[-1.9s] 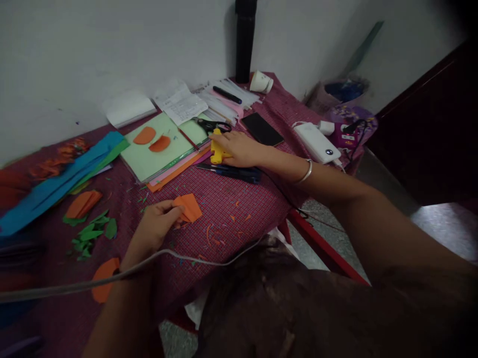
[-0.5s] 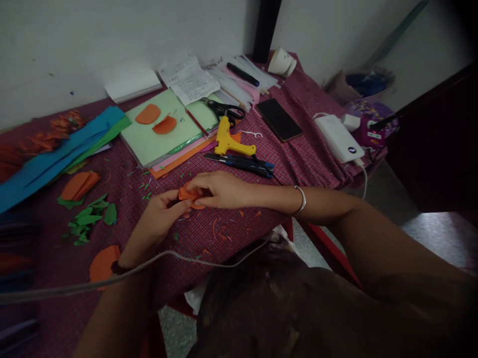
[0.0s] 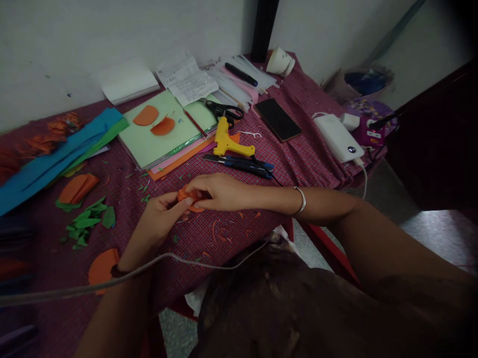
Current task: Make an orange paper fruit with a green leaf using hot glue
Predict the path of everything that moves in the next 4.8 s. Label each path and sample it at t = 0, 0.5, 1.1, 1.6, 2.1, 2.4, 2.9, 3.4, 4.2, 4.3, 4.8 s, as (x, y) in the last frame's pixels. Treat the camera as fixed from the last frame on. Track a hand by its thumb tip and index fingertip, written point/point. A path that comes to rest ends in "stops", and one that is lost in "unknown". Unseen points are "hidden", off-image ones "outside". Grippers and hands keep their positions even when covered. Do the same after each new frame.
yellow hot glue gun: (225, 140) (225, 140) (225, 140) (225, 140) (225, 140) (223, 140) (224, 138) (236, 155) (220, 186) (224, 191) (220, 185)
right hand: (194, 206)/(190, 200) (190, 203)/(190, 198) (196, 192)/(198, 194) (197, 194)/(200, 195) (195, 195)/(200, 193) (221, 151)/(217, 139) (234, 149)/(229, 133) (238, 177)/(240, 164) (217, 201)/(231, 208) (222, 207)/(237, 212) (219, 198)/(235, 205)

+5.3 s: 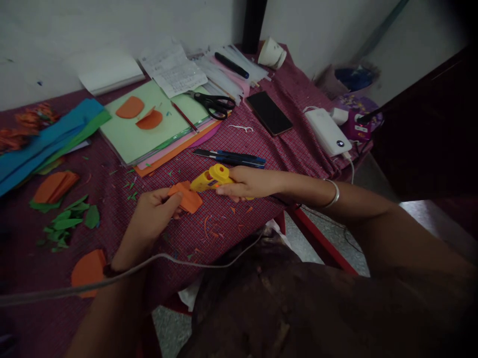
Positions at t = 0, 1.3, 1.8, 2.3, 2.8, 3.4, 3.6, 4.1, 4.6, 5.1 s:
yellow hot glue gun: (213, 178) (213, 139) stops
right hand: (212, 194)/(234, 201) (192, 208)/(192, 203) (192, 205)/(196, 200) (189, 206)/(192, 201) (191, 204)/(195, 200) (191, 185)/(194, 187) (190, 188)/(191, 190) (186, 198)/(190, 194) (186, 196)/(188, 196) (185, 199)/(187, 197)

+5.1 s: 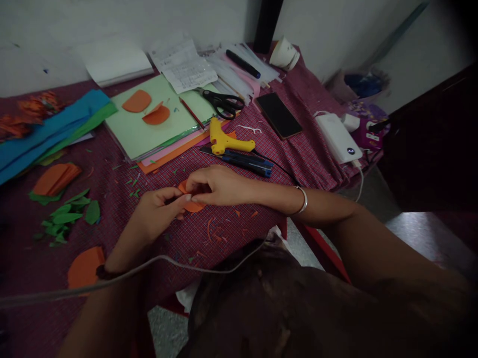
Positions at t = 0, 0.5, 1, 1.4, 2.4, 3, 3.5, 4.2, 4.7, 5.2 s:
yellow hot glue gun: (222, 139) (222, 139) (219, 138) (218, 138) (229, 191) (224, 183) (225, 186) (216, 132) stops
right hand: (190, 199)/(192, 197) (200, 192)/(192, 198) (219, 152)/(209, 144) (228, 146)/(218, 132) (228, 206)/(220, 193) (224, 194)/(223, 193) (228, 197)/(222, 194) (201, 165)/(191, 164) (194, 192)/(187, 192) (191, 196)/(190, 191)

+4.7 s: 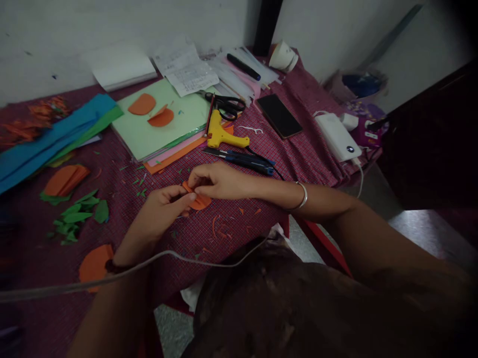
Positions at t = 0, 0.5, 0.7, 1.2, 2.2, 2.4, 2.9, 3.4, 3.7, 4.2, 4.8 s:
left hand: (200, 196)/(195, 202) (200, 195)/(194, 205) (197, 195)/(195, 203) (195, 197)/(193, 204) (197, 198)/(195, 205) (196, 196)/(195, 204) (197, 196)/(195, 204) (191, 193)/(189, 207) stops

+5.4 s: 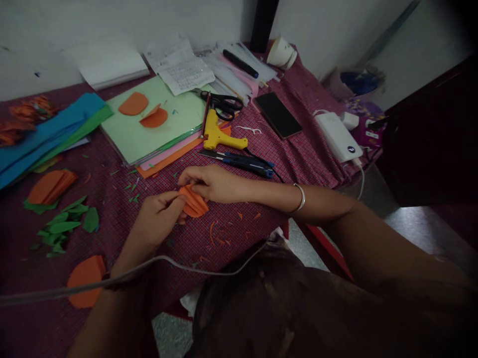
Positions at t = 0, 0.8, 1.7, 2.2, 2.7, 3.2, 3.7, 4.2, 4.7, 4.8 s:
yellow hot glue gun: (216, 134) (216, 134) (219, 119) (230, 185) (224, 191) (226, 190) (207, 134) (223, 163) (227, 181) (222, 172)
right hand: (196, 188)/(183, 190) (206, 158)/(194, 151) (232, 132)/(225, 114) (238, 201)/(232, 186) (226, 204)/(226, 196) (229, 203)/(225, 195) (211, 144)/(202, 116) (226, 166)/(211, 165) (232, 190)/(219, 182) (225, 183)/(211, 172)

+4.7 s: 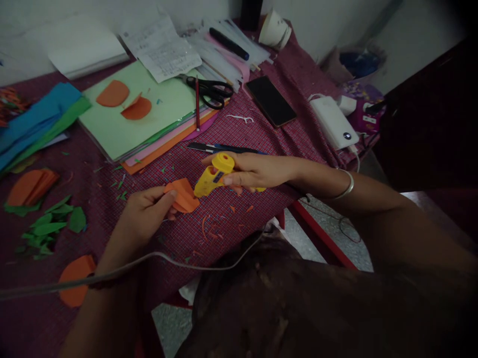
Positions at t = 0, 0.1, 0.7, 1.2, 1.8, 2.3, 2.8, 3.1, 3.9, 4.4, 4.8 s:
yellow hot glue gun: (214, 174) (208, 165) (190, 118) (193, 122) (193, 122) (193, 122) (193, 122) (193, 122) (192, 119) (206, 176) (202, 176)
right hand: (219, 183)/(207, 176) (212, 177)/(199, 165) (199, 129)/(183, 106) (182, 202)/(186, 195) (187, 200)/(188, 197) (188, 197)/(191, 197) (190, 188)/(195, 191) (191, 190)/(194, 190) (204, 131)/(197, 111) (213, 191)/(205, 178) (207, 193)/(208, 186)

